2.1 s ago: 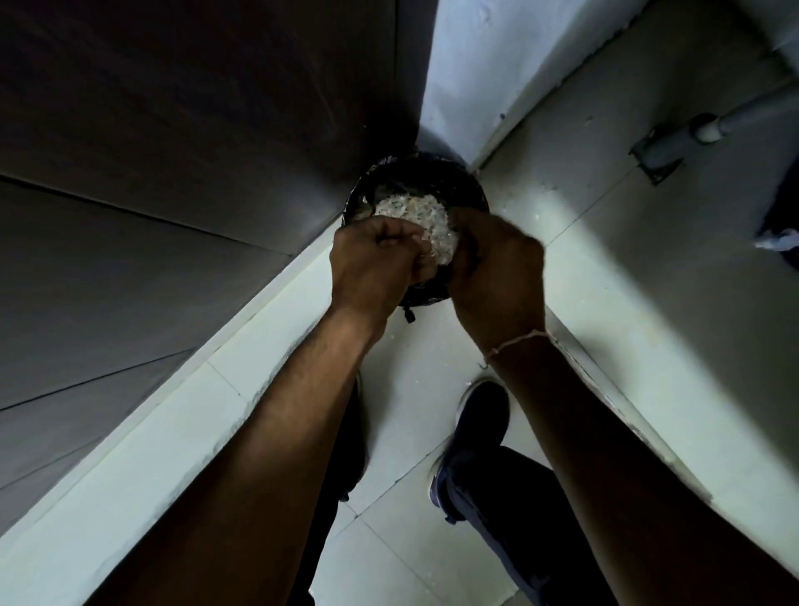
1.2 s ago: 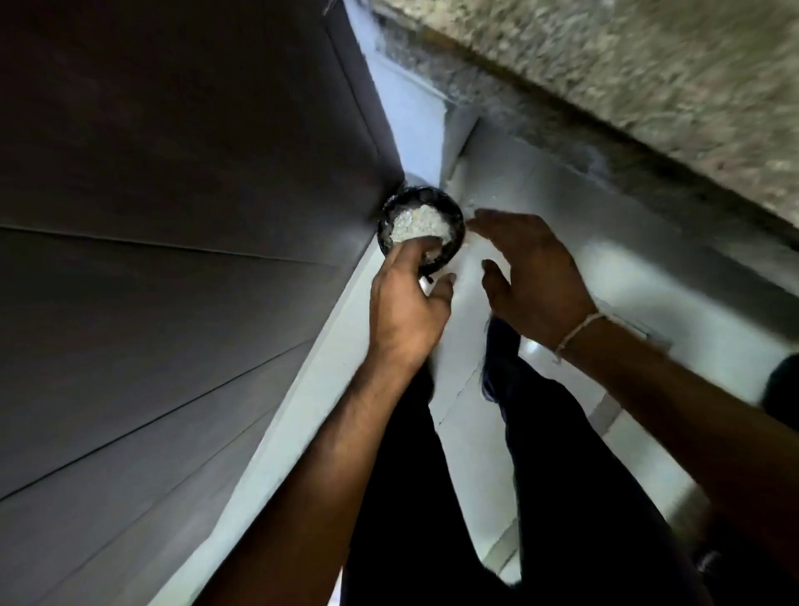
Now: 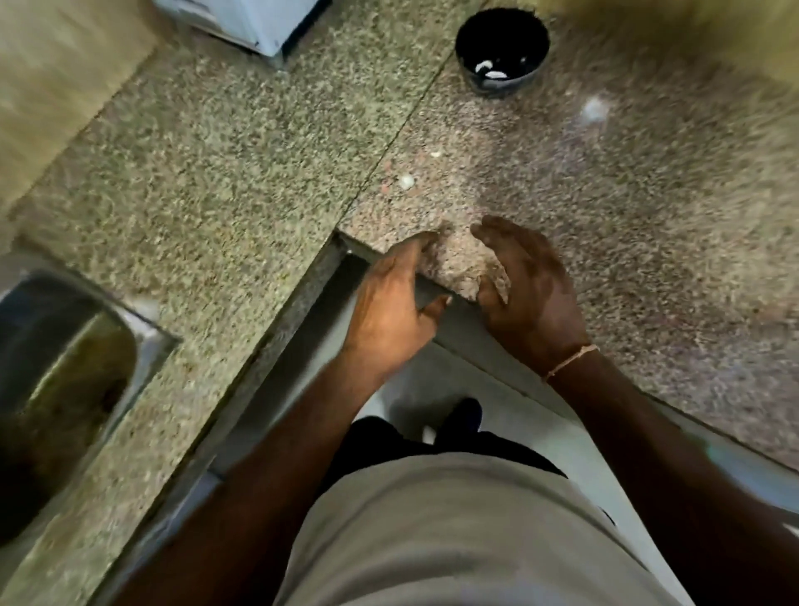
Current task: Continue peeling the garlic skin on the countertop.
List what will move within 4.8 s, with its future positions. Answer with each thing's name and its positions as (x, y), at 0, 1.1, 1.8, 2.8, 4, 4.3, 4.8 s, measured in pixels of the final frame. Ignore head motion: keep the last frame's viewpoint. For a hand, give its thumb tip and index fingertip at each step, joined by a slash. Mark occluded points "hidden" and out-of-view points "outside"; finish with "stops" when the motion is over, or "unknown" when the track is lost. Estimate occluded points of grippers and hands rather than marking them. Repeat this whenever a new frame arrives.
garlic clove with papery skin: (406, 182) (406, 182) (406, 182) (416, 166) outside outside outside
small peeled garlic clove: (436, 155) hidden (485, 42) (504, 78) stops
left hand: (442, 293)/(431, 236) (430, 143)/(431, 149) (477, 40)/(477, 35) (406, 168)/(409, 154) outside outside outside
right hand: (494, 277)/(487, 227) (468, 144)/(473, 116) (503, 58)/(512, 27) (418, 162)/(423, 156) outside outside outside

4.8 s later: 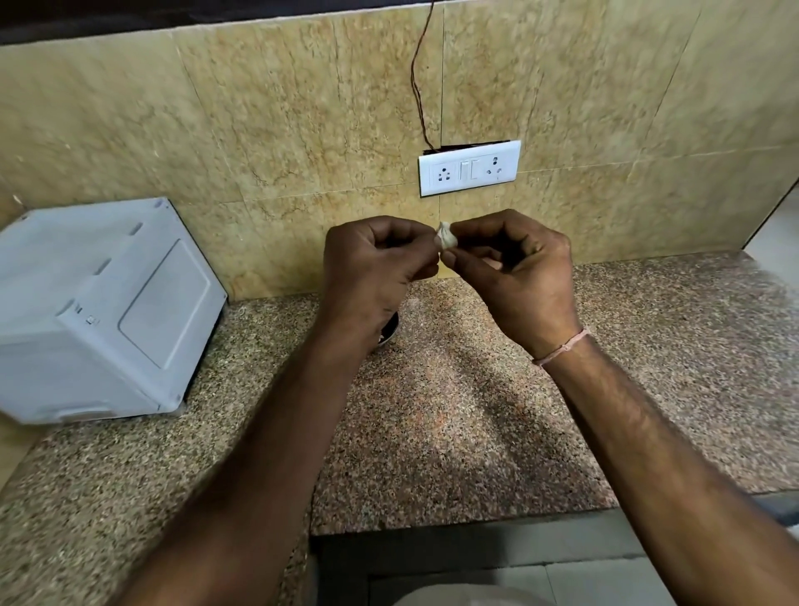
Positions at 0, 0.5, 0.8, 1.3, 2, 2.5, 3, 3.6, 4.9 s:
garlic clove with papery skin: (446, 236) (456, 247) (455, 269) (454, 266) (454, 260) (438, 270) (343, 384) (333, 416) (398, 416)
left hand: (438, 241)/(430, 243) (449, 252)/(444, 255) (451, 273)/(440, 272) (445, 275)/(438, 276) (444, 270)/(437, 270) (413, 289)/(412, 287) (327, 400)/(325, 398) (324, 426)/(322, 426) (394, 428)/(394, 427)
right hand: (449, 257)/(461, 239) (458, 268)/(469, 253) (455, 287)/(466, 271) (457, 286)/(467, 269) (459, 278)/(469, 265) (444, 286)/(445, 271) (348, 399)/(348, 385) (345, 423)/(337, 411) (406, 419)/(404, 414)

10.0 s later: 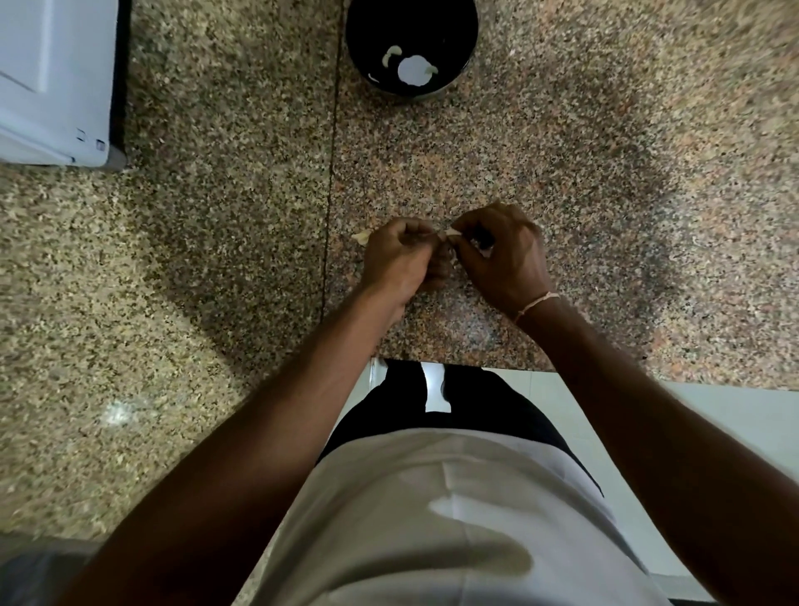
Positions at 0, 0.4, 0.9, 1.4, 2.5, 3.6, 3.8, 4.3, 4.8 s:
garlic clove with papery skin: (451, 232) (444, 224) (454, 232) (458, 228) (468, 233) (456, 221) (456, 219) (450, 223) (441, 214)
left hand: (435, 237)/(436, 234) (432, 229)/(437, 229) (442, 235)/(447, 234) (443, 232)/(447, 235) (442, 238)/(444, 248) (451, 232)/(451, 231) (450, 227)/(450, 227) (447, 229)/(446, 229) (439, 223)/(439, 219)
right hand: (461, 237)/(460, 229) (454, 229)/(457, 218) (467, 235)/(465, 224) (470, 234)/(467, 220) (474, 238)/(472, 227) (468, 229)/(466, 216) (467, 227)/(465, 215) (464, 225)/(460, 223) (460, 221)/(457, 228)

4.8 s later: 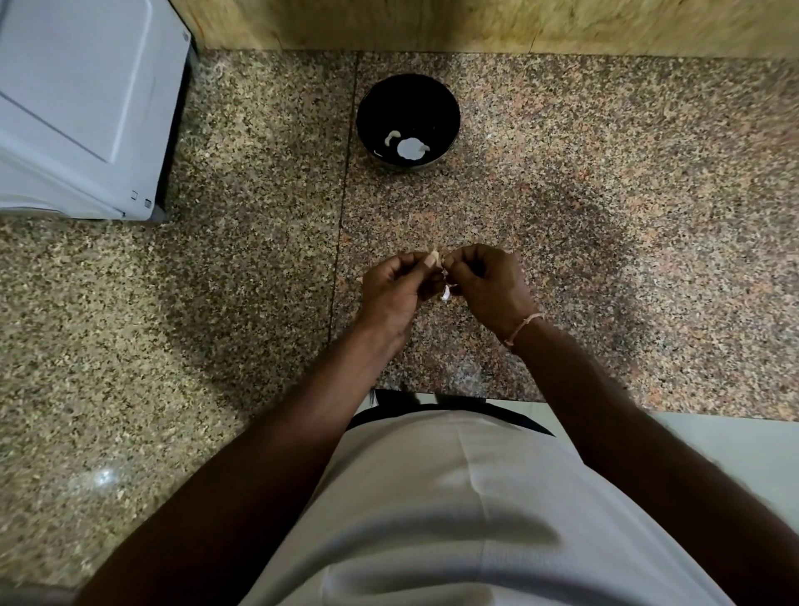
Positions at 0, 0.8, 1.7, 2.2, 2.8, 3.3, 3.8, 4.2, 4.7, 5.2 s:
garlic clove with papery skin: (434, 257) (413, 261) (433, 255) (439, 255) (450, 255) (449, 255) (435, 250) (430, 256) (436, 254) (436, 246)
left hand: (432, 265)/(433, 262) (413, 270)/(413, 263) (429, 263)/(431, 257) (433, 263)/(435, 258) (444, 262)/(448, 253) (443, 265)/(447, 258) (431, 261)/(434, 253) (426, 265)/(428, 256) (430, 263)/(432, 257) (431, 254)/(433, 247)
right hand: (450, 263)/(448, 269) (445, 272)/(441, 272) (442, 257)/(442, 259) (450, 256)/(450, 263) (455, 256)/(457, 267) (460, 252)/(454, 264) (474, 255)/(467, 267) (450, 265)/(452, 261) (446, 260)/(445, 257) (448, 251)/(450, 261)

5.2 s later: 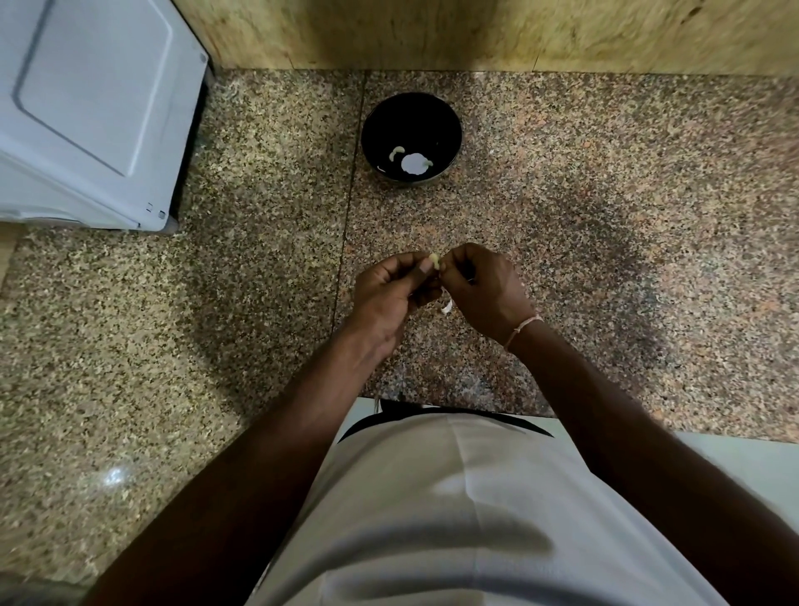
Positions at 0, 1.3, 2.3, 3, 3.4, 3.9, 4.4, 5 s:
garlic clove with papery skin: (434, 260) (432, 255) (433, 250) (431, 263) (427, 280) (414, 284) (416, 288) (430, 280)
left hand: (429, 268)/(431, 260) (428, 260)/(430, 257) (428, 258)/(436, 253) (425, 272)/(430, 270) (422, 288)/(424, 285) (410, 294)/(412, 291) (411, 295)/(412, 292) (422, 288)/(426, 283)
right hand: (446, 264)/(448, 274) (445, 266)/(442, 269) (446, 255)/(444, 255) (445, 258)/(445, 258) (453, 254)/(452, 256) (443, 290)/(441, 290) (432, 290)/(440, 291) (440, 285)/(438, 272)

